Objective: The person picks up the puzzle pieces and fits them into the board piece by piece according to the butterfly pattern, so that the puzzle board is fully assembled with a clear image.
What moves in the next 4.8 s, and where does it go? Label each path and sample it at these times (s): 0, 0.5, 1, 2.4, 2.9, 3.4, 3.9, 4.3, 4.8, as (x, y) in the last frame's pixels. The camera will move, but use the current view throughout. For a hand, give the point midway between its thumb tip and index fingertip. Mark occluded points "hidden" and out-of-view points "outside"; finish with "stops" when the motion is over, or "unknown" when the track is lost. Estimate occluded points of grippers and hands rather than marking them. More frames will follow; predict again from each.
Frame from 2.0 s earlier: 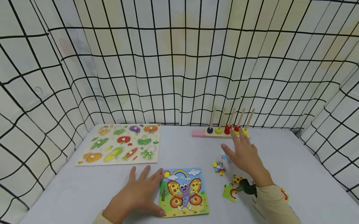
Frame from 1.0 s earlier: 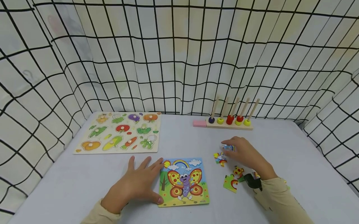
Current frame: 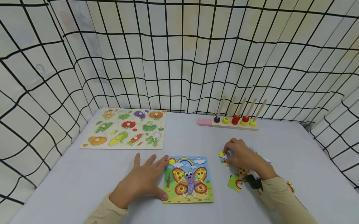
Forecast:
sun jigsaw piece: (224, 157) (225, 158) (213, 160) (175, 162) stops
right hand: (216, 157) (219, 153) (207, 153) (175, 157) (173, 160) (171, 160) stops

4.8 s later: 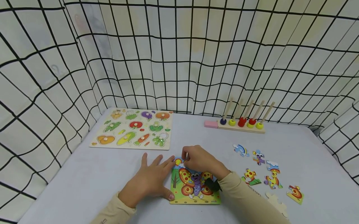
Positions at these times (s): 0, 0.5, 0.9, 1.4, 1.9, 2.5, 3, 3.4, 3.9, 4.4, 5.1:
blue rainbow jigsaw piece: (241, 150) (241, 150) (241, 150) (240, 148) (239, 147) (239, 148) (239, 148) (237, 148) (235, 149) (231, 148) (222, 150)
right hand: (176, 161) (182, 156) (194, 151) (210, 146) (230, 146) (231, 149) (231, 149) (229, 148) (229, 146) (225, 144) (217, 146)

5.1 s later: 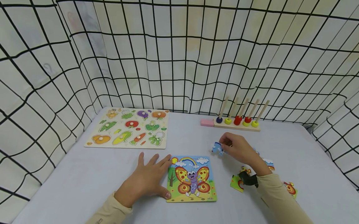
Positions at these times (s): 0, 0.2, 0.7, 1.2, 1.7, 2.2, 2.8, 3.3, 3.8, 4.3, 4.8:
blue rainbow jigsaw piece: (218, 148) (215, 149) (208, 152) (201, 155) (197, 158) (193, 159) (189, 161) stops
right hand: (213, 145) (211, 145) (204, 148) (197, 151) (192, 153) (188, 154) (185, 156) (184, 158) stops

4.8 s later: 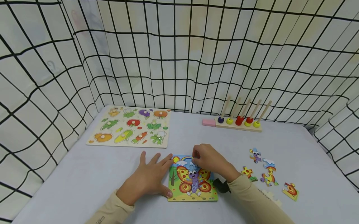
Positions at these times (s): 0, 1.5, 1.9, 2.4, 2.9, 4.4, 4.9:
right hand: (185, 159) (181, 161) (191, 150) (212, 144) (231, 143) (258, 164) (257, 166)

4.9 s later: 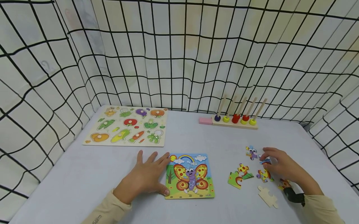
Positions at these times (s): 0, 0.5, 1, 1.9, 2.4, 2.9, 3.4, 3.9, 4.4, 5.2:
cloud and wingtip jigsaw piece: (265, 161) (265, 161) (267, 160) (266, 159) (260, 157) (250, 158) (239, 157) (229, 158) (220, 159) (211, 159)
right hand: (253, 164) (253, 164) (253, 163) (256, 158) (254, 153) (243, 153) (233, 154) (222, 155) (214, 155) (204, 154)

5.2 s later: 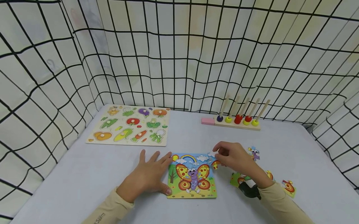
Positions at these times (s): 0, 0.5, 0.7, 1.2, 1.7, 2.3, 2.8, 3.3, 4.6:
cloud and wingtip jigsaw piece: (214, 159) (209, 160) (207, 160) (203, 160) (202, 161) (202, 160) (201, 160) (200, 160) (203, 160)
right hand: (207, 154) (202, 154) (201, 154) (196, 156) (195, 156) (195, 157) (195, 158) (193, 157) (222, 156)

